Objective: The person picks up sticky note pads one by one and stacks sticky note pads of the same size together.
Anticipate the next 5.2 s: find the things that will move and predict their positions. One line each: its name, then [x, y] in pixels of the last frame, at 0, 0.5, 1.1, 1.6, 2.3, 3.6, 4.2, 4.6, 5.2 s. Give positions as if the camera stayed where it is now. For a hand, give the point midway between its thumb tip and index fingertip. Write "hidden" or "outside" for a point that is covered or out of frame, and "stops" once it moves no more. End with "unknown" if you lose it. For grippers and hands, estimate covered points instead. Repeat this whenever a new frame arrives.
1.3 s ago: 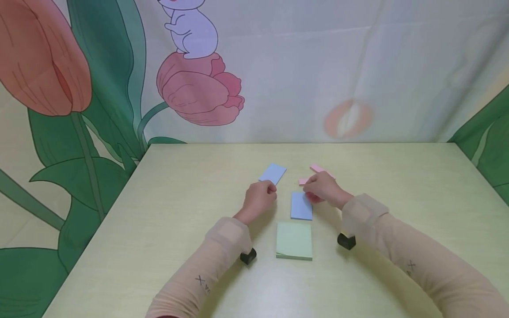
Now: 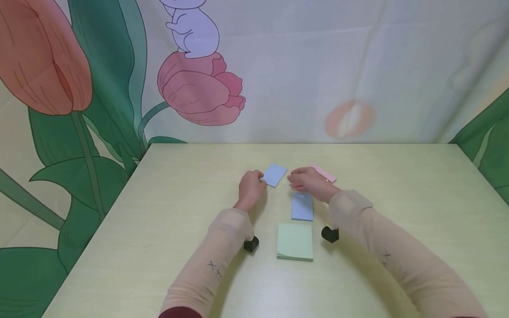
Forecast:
blue sticky note pad: [274, 175] [274, 176] [274, 176] [274, 178] [272, 183] [271, 191] [271, 192] [271, 195] [269, 199]
left hand: [256, 177] [257, 176] [258, 182] [257, 181] [254, 183] [253, 186] [254, 188] [254, 191] [253, 195]
right hand: [280, 174] [274, 172] [274, 172] [272, 175] [271, 179] [276, 185] [274, 187] [274, 188] [273, 191]

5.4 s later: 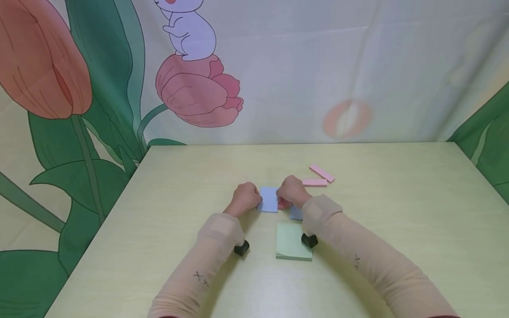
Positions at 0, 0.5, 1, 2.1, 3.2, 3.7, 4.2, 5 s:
left hand: [252, 196] [251, 198] [252, 199] [254, 193] [262, 196] stops
right hand: [271, 192] [271, 194] [271, 196] [273, 192] [298, 191] stops

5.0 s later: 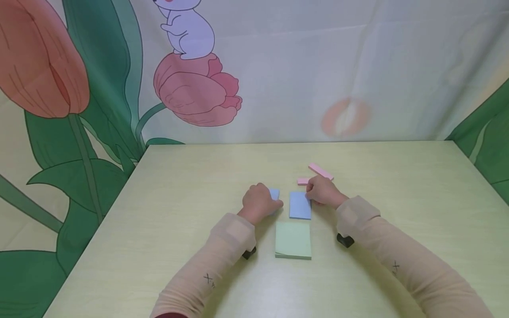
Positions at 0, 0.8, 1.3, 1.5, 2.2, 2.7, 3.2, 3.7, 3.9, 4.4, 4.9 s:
blue sticky note pad: [269, 201] [287, 201] [295, 202] [295, 202] [297, 204] [296, 205] [296, 204] [298, 204] stops
left hand: [264, 195] [280, 195] [287, 197] [288, 196] [289, 199] [283, 200] [276, 207] [275, 207] [275, 206] [278, 204] [279, 204]

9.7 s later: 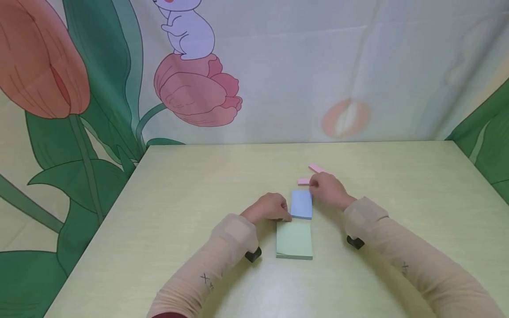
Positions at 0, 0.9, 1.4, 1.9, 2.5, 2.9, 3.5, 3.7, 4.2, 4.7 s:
narrow pink sticky note pad: [312, 181] [312, 181] [312, 181] [311, 182] [316, 182] [322, 181] [324, 183] [325, 184] stops
left hand: [278, 211] [277, 183] [282, 176] [283, 182] [290, 184] [294, 184] [298, 187] [302, 189] [308, 186] [310, 187]
right hand: [300, 185] [311, 183] [311, 182] [310, 182] [312, 183] [317, 182] stops

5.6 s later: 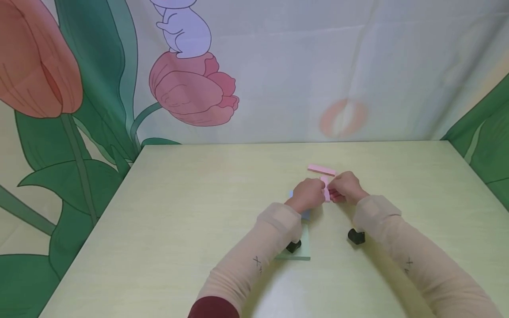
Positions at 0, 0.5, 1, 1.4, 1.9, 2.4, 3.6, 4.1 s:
narrow pink sticky note pad: [325, 189] [325, 192] [326, 193] [326, 196] [327, 201] [327, 206] [327, 215] [327, 219]
left hand: [308, 191] [305, 190] [307, 192] [307, 194] [308, 198] [307, 203] [307, 212] [307, 214]
right hand: [314, 185] [315, 184] [313, 184] [314, 188] [315, 192] [314, 196] [314, 203] [314, 206]

